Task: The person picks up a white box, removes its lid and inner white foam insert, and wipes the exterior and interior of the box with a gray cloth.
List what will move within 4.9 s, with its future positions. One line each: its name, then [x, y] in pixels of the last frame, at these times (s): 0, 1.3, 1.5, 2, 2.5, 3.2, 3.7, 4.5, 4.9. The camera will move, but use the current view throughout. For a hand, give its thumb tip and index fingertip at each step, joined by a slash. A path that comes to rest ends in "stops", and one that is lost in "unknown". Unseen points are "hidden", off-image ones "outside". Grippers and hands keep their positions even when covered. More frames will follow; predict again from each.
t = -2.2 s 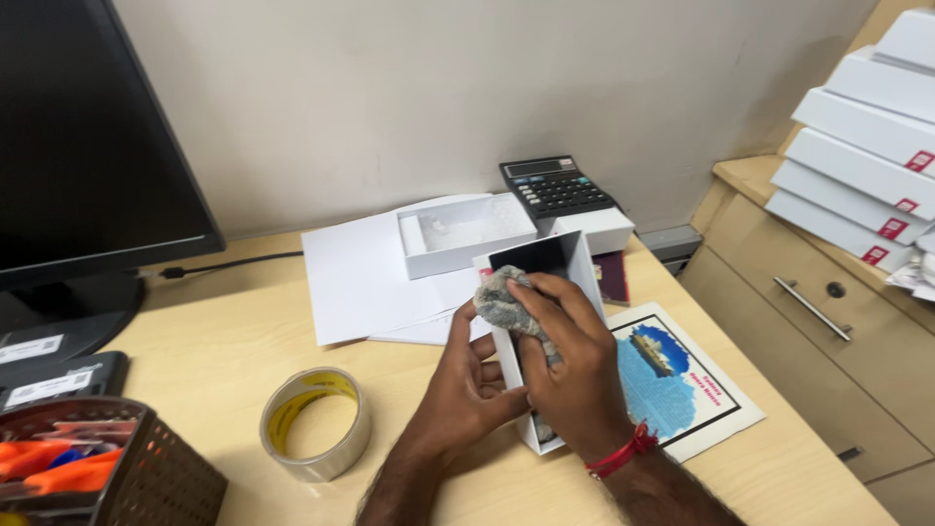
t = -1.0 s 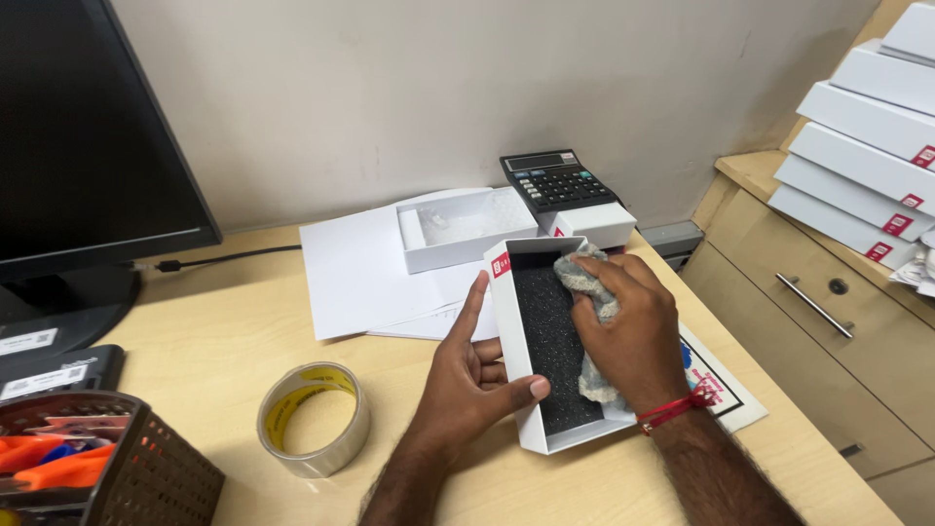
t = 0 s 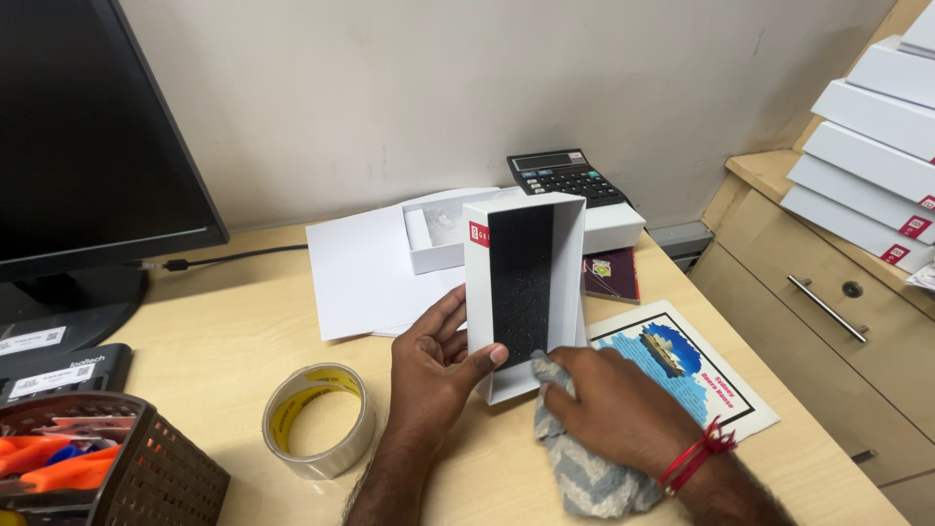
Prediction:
gray patterned cloth: [581, 453] [554, 424] [506, 401] [549, 433] [548, 439] [535, 427] [510, 368] [506, 375] [515, 370]
right hand: [540, 392]/[549, 372] [536, 389]/[499, 366] [529, 399]/[493, 385] [534, 400]/[501, 387] [537, 404]/[505, 393] [524, 396]/[497, 372] [529, 394]/[496, 380] [538, 391]/[500, 376] [537, 391]/[511, 372]

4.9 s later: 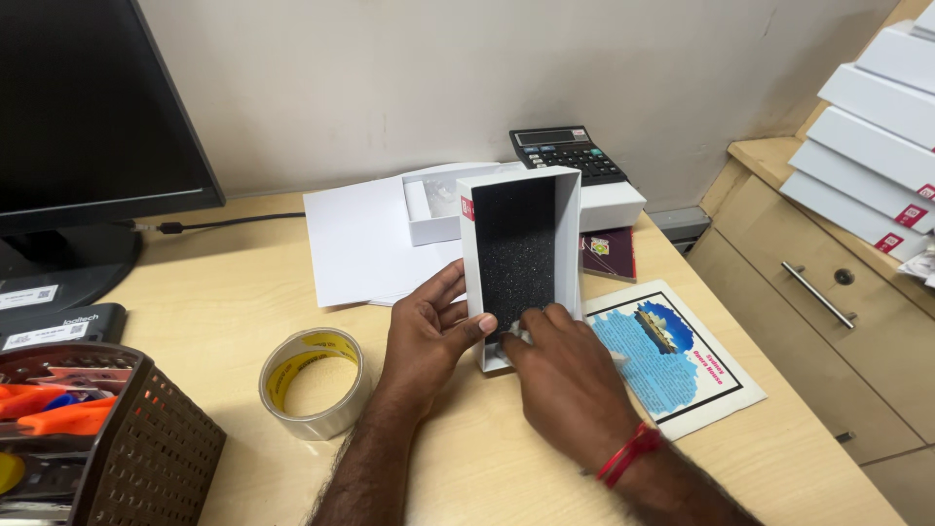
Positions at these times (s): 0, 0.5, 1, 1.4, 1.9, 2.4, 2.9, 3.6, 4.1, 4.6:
white box lid with black foam lining: [522, 266] [522, 272] [526, 266] [532, 268] [525, 291] [522, 266] [648, 192] [645, 294] stops
gray patterned cloth: [514, 342] [545, 339] [525, 335] [519, 367] [593, 342] [603, 352] [689, 334] [784, 265] [494, 368] [481, 349]
left hand: [492, 320]/[465, 261] [496, 326]/[466, 267] [497, 323]/[469, 268] [498, 325]/[470, 269] [478, 315]/[467, 256] [475, 287]/[448, 227] [486, 297]/[475, 258] [483, 306]/[477, 278] [456, 291]/[453, 279] [435, 250]/[409, 210]
right hand: [535, 363]/[510, 344] [560, 367]/[543, 353] [542, 354]/[517, 333] [539, 371]/[514, 351] [601, 288]/[588, 256] [569, 301]/[577, 261] [687, 251]/[682, 237] [762, 228]/[787, 215] [485, 389]/[478, 355] [474, 361]/[477, 329]

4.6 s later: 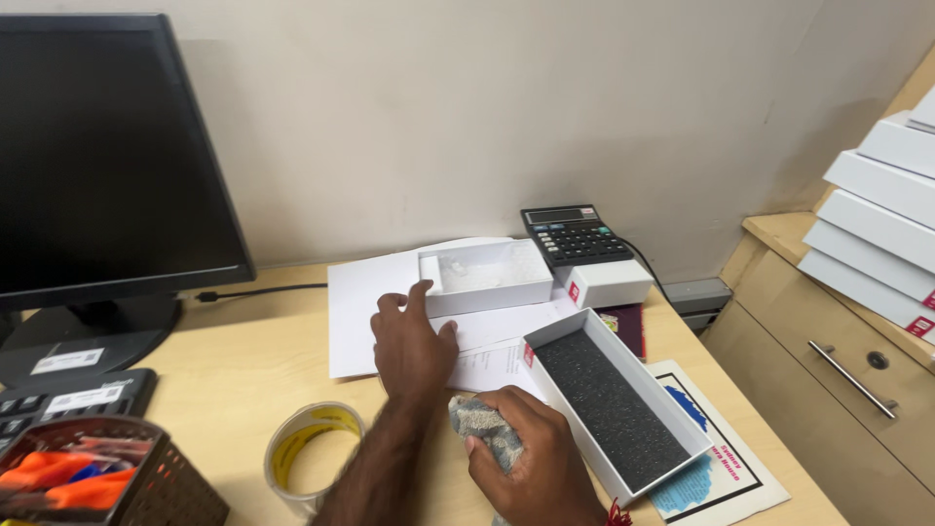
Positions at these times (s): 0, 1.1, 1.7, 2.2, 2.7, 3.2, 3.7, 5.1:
white box base with white padding: [485, 276] [489, 335] [523, 379] [559, 372] [537, 387] [515, 376] [513, 377] [504, 370]
gray patterned cloth: [485, 430] [533, 439] [598, 399] [535, 408] [495, 407] [517, 389] [547, 486] [594, 391]
left hand: [449, 326]/[426, 288] [436, 383]/[353, 326] [494, 410]/[447, 346] [507, 424]/[470, 349] [466, 395]/[454, 363] [445, 394]/[435, 362] [439, 403]/[427, 364] [459, 379]/[422, 356]
right hand: [477, 442]/[482, 409] [519, 434]/[512, 371] [593, 367]/[594, 329] [528, 399]/[511, 359] [514, 435]/[488, 409] [532, 417]/[514, 386] [517, 433]/[503, 403] [602, 383]/[578, 338]

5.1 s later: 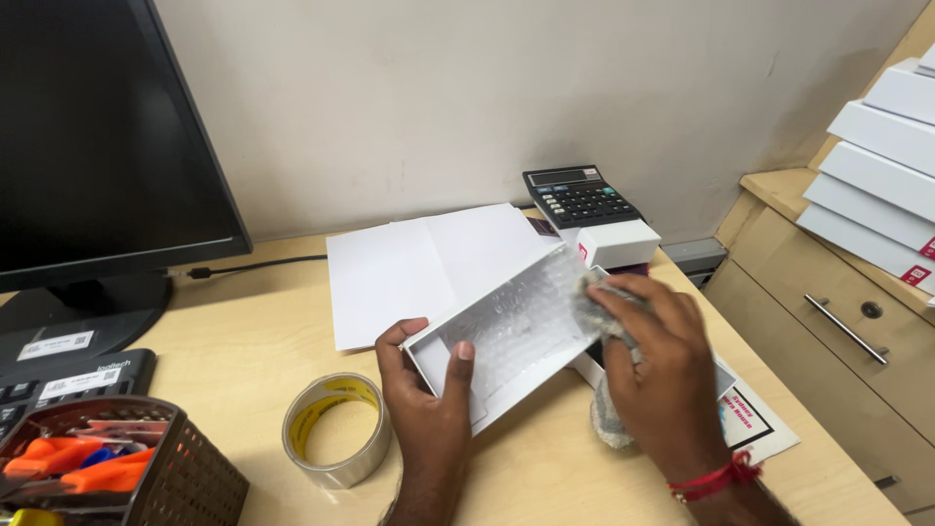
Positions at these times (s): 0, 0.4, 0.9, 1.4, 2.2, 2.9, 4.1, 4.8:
white box base with white padding: [507, 336] [512, 344] [505, 340] [505, 339] [505, 340] [504, 341] [527, 326] [529, 317]
gray patterned cloth: [605, 351] [596, 342] [607, 354] [600, 342] [546, 375] [516, 411] [560, 351] [498, 399]
left hand: [464, 347]/[423, 326] [466, 343]/[441, 324] [455, 350]/[433, 329] [451, 348]/[431, 328] [429, 354]/[429, 331] [426, 354]/[427, 334] [481, 368]/[469, 337] [490, 369]/[470, 346]
right hand: [613, 342]/[587, 298] [608, 339]/[584, 292] [610, 344]/[584, 318] [608, 348]/[573, 324] [571, 386]/[535, 350] [537, 422]/[505, 399] [554, 351]/[523, 325] [516, 415]/[470, 387]

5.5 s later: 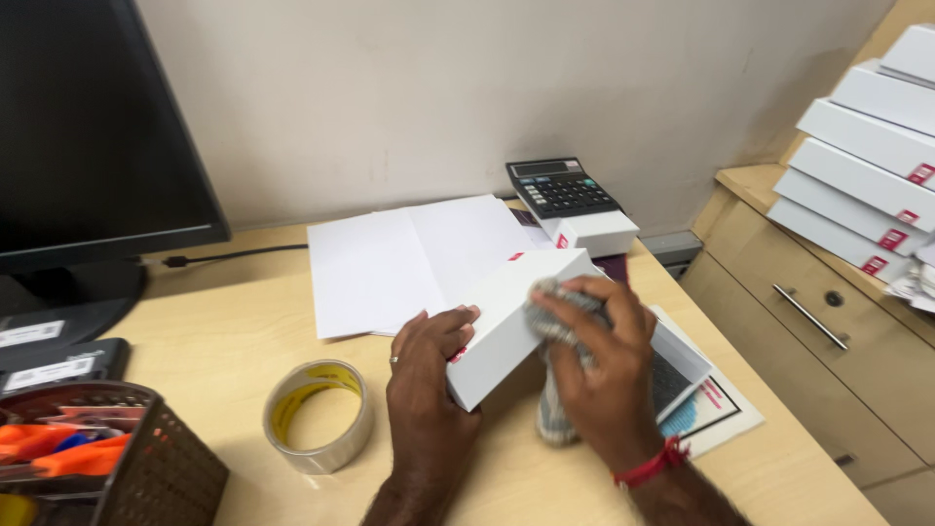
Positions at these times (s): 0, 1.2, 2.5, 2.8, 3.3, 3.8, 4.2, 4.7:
white box base with white padding: [508, 321] [520, 321] [522, 325] [519, 325] [518, 323] [504, 318] [490, 333] [496, 330]
gray patterned cloth: [558, 343] [589, 340] [594, 364] [599, 369] [603, 349] [586, 352] [557, 386] [531, 377]
left hand: [476, 360]/[464, 337] [485, 363]/[470, 336] [486, 371]/[472, 340] [477, 364]/[465, 336] [473, 357]/[452, 333] [452, 362]/[443, 290] [471, 363]/[462, 313] [494, 369]/[475, 323]
right hand: [560, 342]/[542, 296] [600, 300]/[595, 252] [613, 312]/[602, 278] [611, 308]/[602, 285] [612, 311]/[625, 254] [594, 328]/[598, 270] [533, 380]/[553, 332] [532, 398]/[513, 363]

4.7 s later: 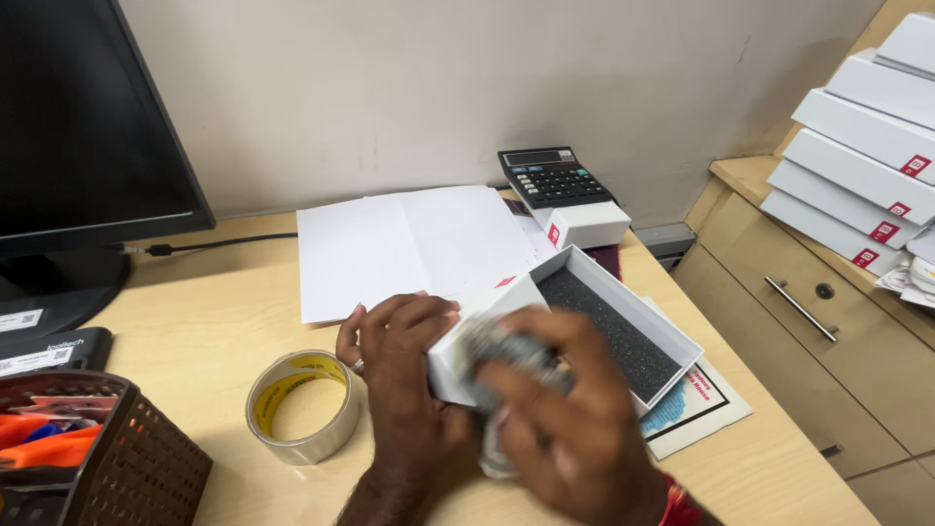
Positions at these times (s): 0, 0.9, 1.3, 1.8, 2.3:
white box base with white padding: [475, 324] [439, 315] [436, 315] [443, 313] [447, 316]
gray patterned cloth: [508, 373] [501, 392] [479, 374] [508, 373] [507, 377]
left hand: [473, 365]/[453, 318] [437, 359]/[446, 310] [432, 356]/[442, 308] [432, 373]/[450, 309] [434, 365]/[453, 311]
right hand: [510, 394]/[490, 358] [489, 359]/[472, 324] [469, 383]/[454, 346] [519, 336]/[506, 289] [499, 349]/[485, 313]

